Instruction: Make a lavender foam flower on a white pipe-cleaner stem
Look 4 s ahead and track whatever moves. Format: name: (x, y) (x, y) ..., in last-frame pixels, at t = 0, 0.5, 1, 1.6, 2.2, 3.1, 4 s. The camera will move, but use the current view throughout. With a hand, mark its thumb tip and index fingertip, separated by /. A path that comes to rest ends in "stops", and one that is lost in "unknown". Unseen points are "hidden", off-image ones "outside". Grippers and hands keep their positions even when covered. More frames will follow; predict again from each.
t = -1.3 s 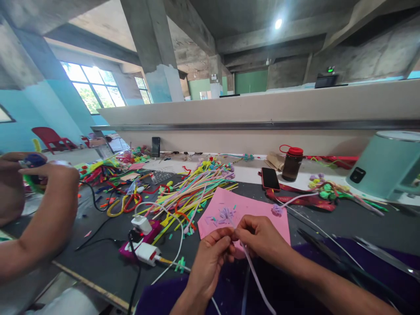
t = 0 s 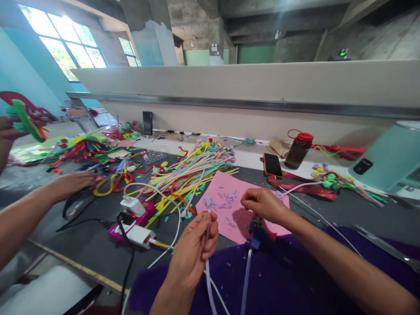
lavender flower on pipe-cleaner stem: (207, 249) (207, 248) (209, 240) (212, 237) (212, 241) stops
small lavender piece: hidden hidden (229, 197) (227, 198) (218, 218) (221, 215) (220, 220)
left hand: (212, 216)/(214, 218) (209, 216)/(214, 219) (213, 216)/(217, 220) (219, 216)/(217, 221) (216, 216)/(216, 222) (213, 217)/(215, 220) (219, 219)/(218, 226)
right hand: (246, 204)/(242, 208) (226, 205)/(226, 205) (235, 197)/(229, 195) (233, 204)/(229, 201) (223, 221)/(219, 218) (226, 215)/(224, 217) (221, 217)/(224, 224)

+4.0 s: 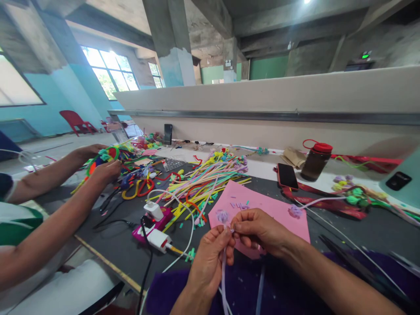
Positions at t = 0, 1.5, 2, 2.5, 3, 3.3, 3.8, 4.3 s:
lavender flower on pipe-cleaner stem: (224, 252) (225, 239) (233, 227) (237, 232) (240, 237) (244, 240) (245, 239) (262, 236)
small lavender piece: (232, 230) (238, 210) (254, 192) (259, 188) (253, 193) hidden hidden hidden
left hand: (232, 229)/(230, 236) (229, 219)/(234, 225) (232, 210)/(236, 214) unknown
right hand: (234, 227)/(236, 234) (240, 211)/(243, 219) (258, 188)/(259, 195) (261, 184)/(264, 190) (257, 189)/(261, 195) (276, 213)/(279, 219) (295, 222)/(297, 227) (287, 219)/(291, 228)

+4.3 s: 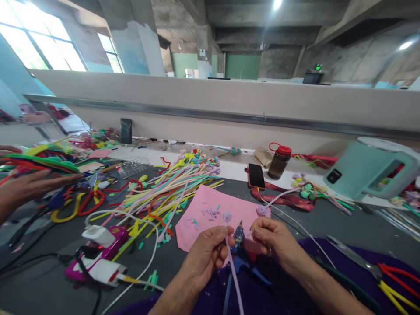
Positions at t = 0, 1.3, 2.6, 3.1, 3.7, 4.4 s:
lavender flower on pipe-cleaner stem: (229, 250) (220, 256) stops
blue hot glue gun: (240, 252) (240, 252) (249, 242) (246, 243) stops
left hand: (228, 228)/(233, 231) (216, 229)/(221, 239) stops
right hand: (253, 229)/(256, 237) (252, 276)/(250, 257) (256, 261)/(249, 261) (251, 261)/(250, 267) (253, 262)/(253, 271) (253, 262)/(251, 271)

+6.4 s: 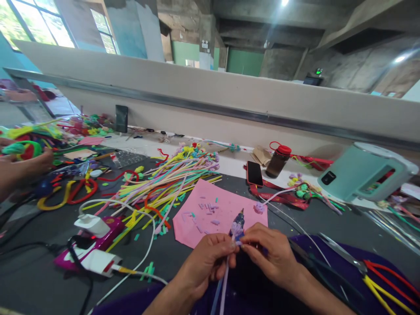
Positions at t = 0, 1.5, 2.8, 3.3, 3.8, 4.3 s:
lavender flower on pipe-cleaner stem: (228, 260) (228, 274) (226, 260) (230, 260) (229, 260) (229, 252)
left hand: (237, 243)/(236, 254) (239, 261)/(243, 275) (234, 244)/(239, 261) (235, 247)/(239, 264) (233, 246)/(238, 263) (226, 231)/(233, 238)
right hand: (246, 249)/(241, 247) (258, 250)/(253, 255) (262, 233)/(253, 232) (250, 272)/(238, 234) (250, 266)/(239, 240) (251, 238)/(246, 227)

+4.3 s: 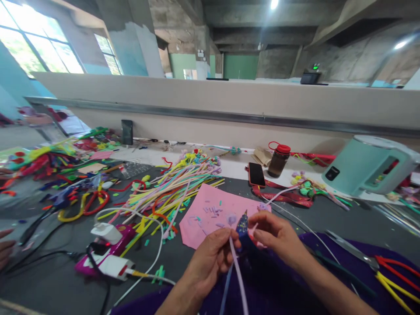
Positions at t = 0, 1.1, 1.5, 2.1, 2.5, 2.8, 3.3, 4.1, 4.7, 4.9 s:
lavender flower on pipe-cleaner stem: (234, 252) (245, 250) (244, 249) (244, 248) (244, 238) (241, 238) (238, 242) (229, 250) (235, 257) (236, 257)
left hand: (229, 232)/(237, 238) (236, 256)/(236, 228) (238, 253)/(236, 235) (236, 254)/(235, 227) (240, 241)/(238, 239) (239, 238)/(236, 242) (236, 235)/(236, 240) (230, 231)/(233, 237) (240, 244)/(241, 256) (241, 243)/(243, 259)
right hand: (253, 237)/(248, 227) (250, 254)/(254, 262) (250, 254)/(254, 263) (251, 252)/(254, 261) (246, 241)/(250, 251) (243, 240)/(246, 252) (239, 247)/(242, 261) (240, 252)/(241, 269) (252, 229)/(242, 227) (252, 228)/(242, 228)

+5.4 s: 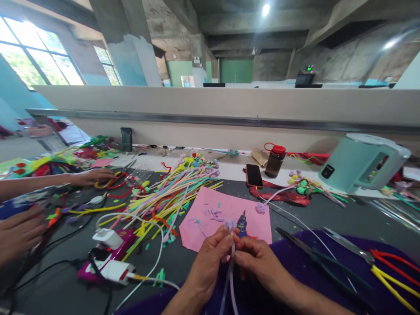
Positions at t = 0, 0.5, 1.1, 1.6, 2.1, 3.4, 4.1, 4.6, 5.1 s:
lavender flower on pipe-cleaner stem: (233, 251) (230, 254) (196, 248) (196, 248) (211, 255) (229, 251) (238, 243) (240, 250) (242, 253)
small lavender piece: hidden hidden hidden hidden (225, 213) (235, 215) (236, 222) (248, 231) (245, 230)
left hand: (234, 237)/(239, 245) (227, 233)/(228, 237) (191, 215)/(196, 216) (192, 215)/(197, 215) (211, 221)/(215, 221) (231, 222)/(233, 224) (237, 222)/(235, 225) (242, 228)/(242, 232) (243, 230)/(245, 241)
right hand: (236, 254)/(235, 261) (235, 273)/(242, 285) (225, 220)/(224, 225) (213, 213)/(214, 212) (223, 206)/(221, 209) (242, 216)/(239, 218) (241, 223)/(238, 225) (252, 232)/(252, 234) (250, 233)/(250, 236)

